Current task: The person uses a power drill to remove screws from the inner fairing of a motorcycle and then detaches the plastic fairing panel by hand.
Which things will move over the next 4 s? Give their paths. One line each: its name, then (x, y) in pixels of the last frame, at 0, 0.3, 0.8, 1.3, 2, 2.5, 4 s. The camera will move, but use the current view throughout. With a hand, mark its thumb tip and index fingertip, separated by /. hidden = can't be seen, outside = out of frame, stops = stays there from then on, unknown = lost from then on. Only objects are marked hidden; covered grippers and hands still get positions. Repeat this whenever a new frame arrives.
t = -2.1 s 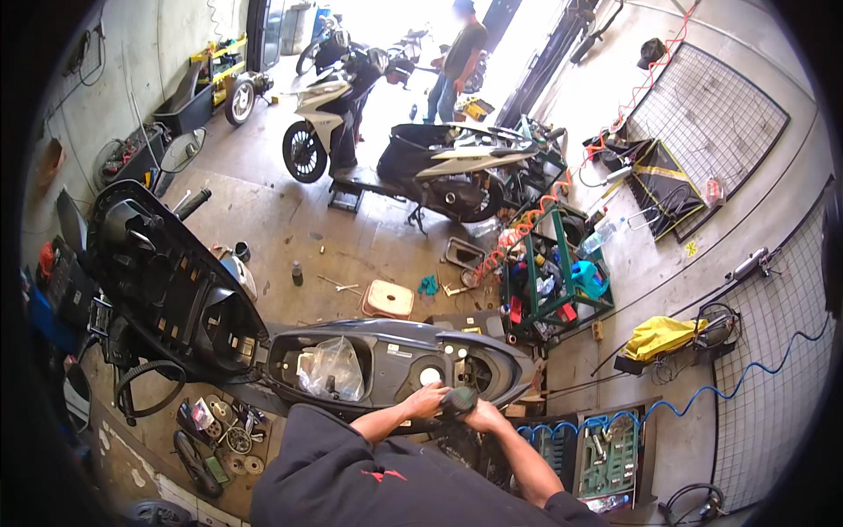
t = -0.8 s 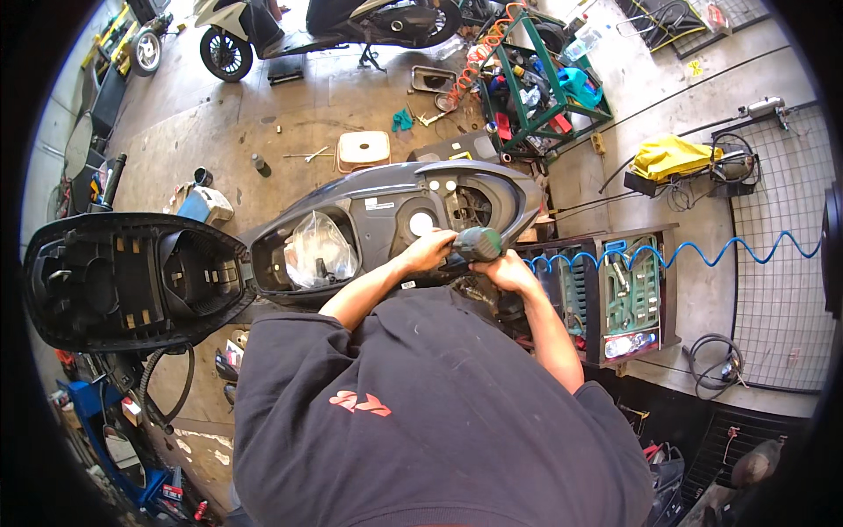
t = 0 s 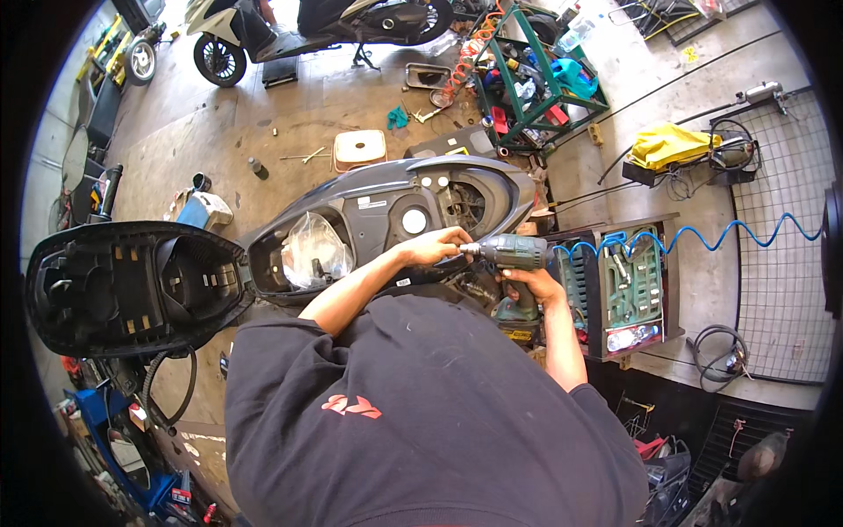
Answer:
green cordless power drill: (514, 257) (513, 255) (502, 248) (468, 242) (467, 240) (475, 232) (476, 200)
left hand: (460, 253)/(473, 246) (460, 248)/(468, 243) (456, 241)/(470, 233) (443, 247)/(454, 229) (449, 247)/(458, 231) (458, 246)/(462, 227) (447, 219)/(445, 191)
right hand: (505, 273)/(500, 263) (507, 271)/(500, 258) (487, 265)/(487, 256) (478, 256)/(476, 225) (469, 260)/(476, 230) (471, 256)/(474, 235) (466, 220)/(466, 210)

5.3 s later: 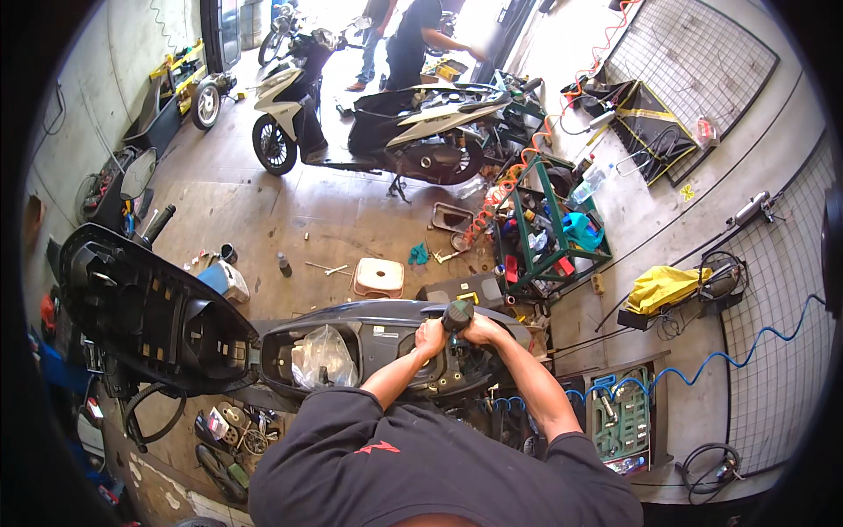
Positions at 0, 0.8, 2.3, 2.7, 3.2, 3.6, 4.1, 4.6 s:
green cordless power drill: (457, 318) (476, 323) (472, 331) (454, 311) (445, 313) stops
left hand: (450, 329)/(445, 325) (455, 335)/(455, 321) (436, 352)/(446, 326) (432, 334)/(439, 316) (435, 335)/(431, 325) (439, 333)/(432, 321) stops
right hand: (456, 340)/(456, 330) (467, 343)/(469, 332) (463, 349)/(465, 355) (445, 330)/(446, 329) (445, 335)/(446, 320) (440, 331)/(443, 316) (437, 331)/(439, 320) (436, 330)/(438, 322)

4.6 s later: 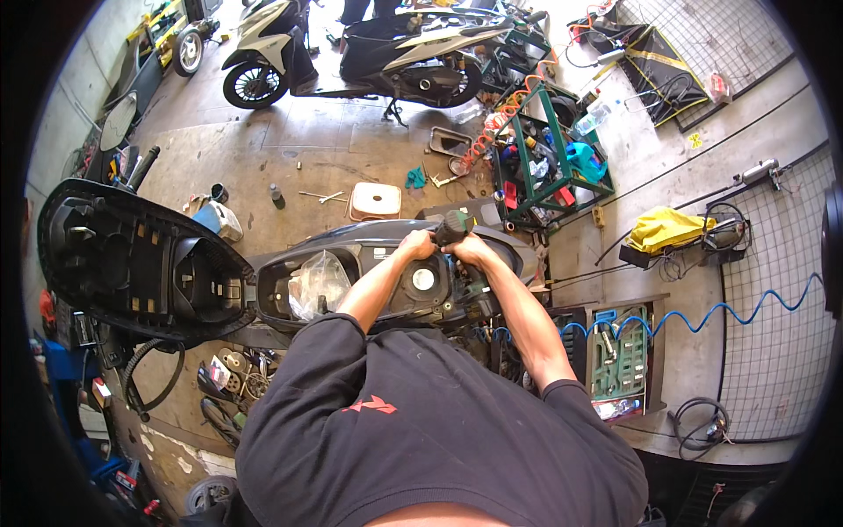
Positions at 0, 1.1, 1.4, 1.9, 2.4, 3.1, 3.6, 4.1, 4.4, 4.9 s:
green cordless power drill: (453, 228) (480, 232) (510, 277) (511, 339) (456, 401) (462, 413) (471, 408) hidden hidden hidden
handful of metal bolts: hidden hidden (454, 244) (448, 299) (452, 360) (438, 394) (438, 405) (411, 413) (335, 418) (274, 419)
left hand: (443, 250)/(439, 237) (455, 244)/(450, 231) (458, 251)/(452, 252) (446, 291)/(449, 303) (454, 358)/(446, 369) (447, 394)/(439, 395) (444, 406)/(437, 408) (418, 421)/(412, 416) (343, 423)/(339, 421) (277, 410)/(276, 412)
right hand: (445, 251)/(446, 242) (465, 249)/(467, 241) (494, 290)/(497, 283) (495, 346)/(499, 340) (449, 405)/(472, 396) (464, 417)/(472, 417) (458, 417)/(464, 418) (414, 417)/(410, 415) (369, 390)/(375, 394) (352, 391)/(357, 386)

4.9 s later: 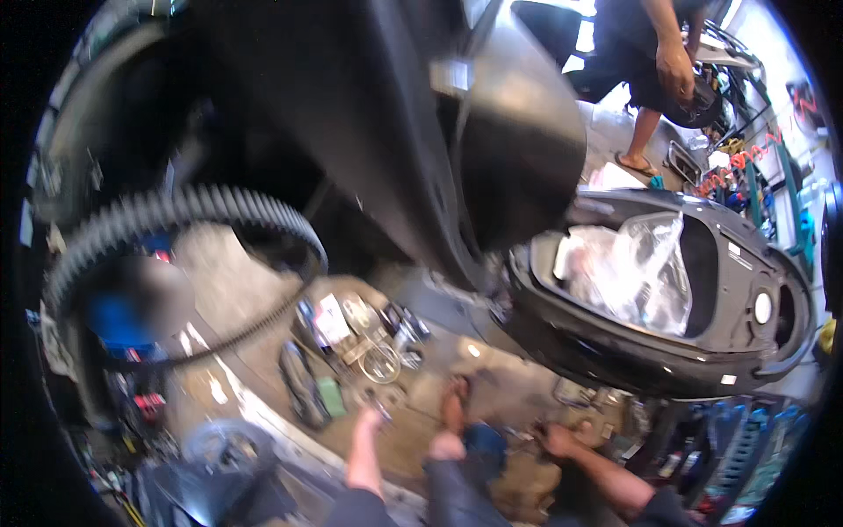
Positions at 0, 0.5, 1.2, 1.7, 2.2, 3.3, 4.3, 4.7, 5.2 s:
handful of metal bolts: (379, 412) (383, 377) (380, 356) (380, 356) (380, 356) hidden hidden hidden hidden
left hand: (388, 401)/(384, 401) (397, 363)/(393, 363) (421, 418)/(420, 416) (517, 408)/(517, 406) (660, 472)/(660, 465) (680, 350)/(672, 354) (696, 412)/(686, 412) (632, 471)/(623, 474) (651, 486)/(639, 486)
right hand: (535, 424)/(539, 417) (553, 434)/(557, 430) (516, 436)/(521, 433) (539, 447)/(543, 435) (664, 487)/(666, 469) unknown

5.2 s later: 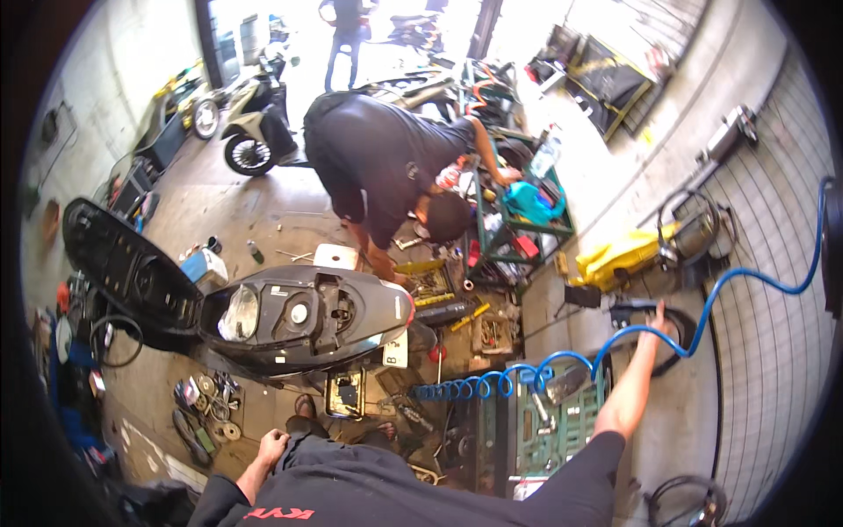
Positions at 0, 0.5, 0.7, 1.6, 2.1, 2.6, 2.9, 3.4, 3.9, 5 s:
black U-shaped plastic rear fairing handle: (676, 327) (683, 325) (674, 338) (674, 361) (672, 341) (668, 346) (671, 358) (685, 363) (705, 390) (664, 342)
left hand: (287, 436)/(286, 438) (291, 430)/(289, 431) (294, 426)/(293, 426) (289, 427)/(287, 430) (283, 435)/(282, 436) (292, 431)/(289, 432) (295, 428)/(290, 429) (301, 426)/(296, 422) (298, 424)/(295, 423) (286, 435)/(279, 434)
right hand: (667, 301)/(665, 306) (658, 309)/(665, 304) (660, 323)/(668, 315) (659, 335)/(671, 334) (652, 324)/(664, 319) (662, 342)/(676, 337) (670, 358)/(684, 356) (683, 371)/(698, 372) (699, 377)/(702, 372) (637, 315)/(643, 310)

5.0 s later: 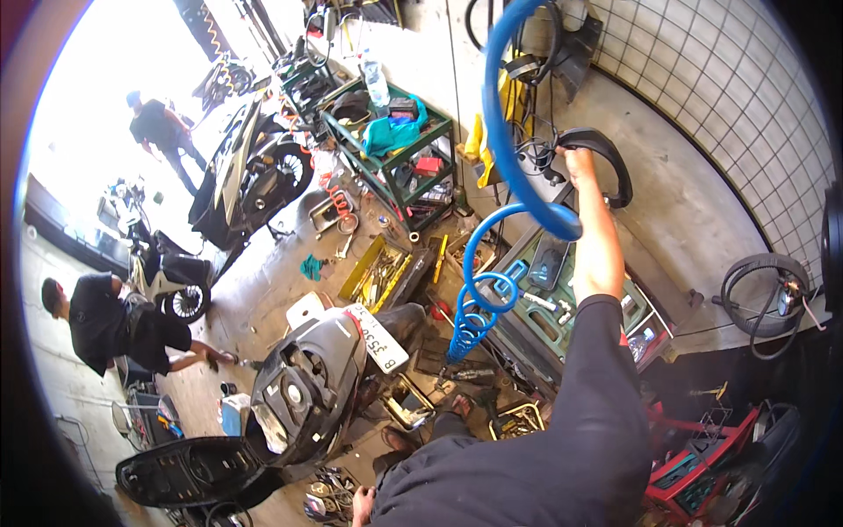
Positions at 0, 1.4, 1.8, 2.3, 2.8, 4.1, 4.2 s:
black U-shaped plastic rear fairing handle: (606, 150) (578, 130) (531, 352) (517, 448) (591, 344) (710, 389) (708, 387)
left hand: (373, 488)/(370, 490) (369, 472)/(364, 473) (392, 442)/(386, 443) (425, 409)/(425, 397) (428, 427)/(429, 421) (404, 449)/(405, 447) (404, 449)/(404, 447)
right hand: (555, 148)/(558, 138) (546, 128)/(547, 120) (519, 348)/(515, 331) (505, 442)/(484, 435) (585, 346)/(589, 340) (722, 387)/(723, 367) (712, 383)/(710, 365)

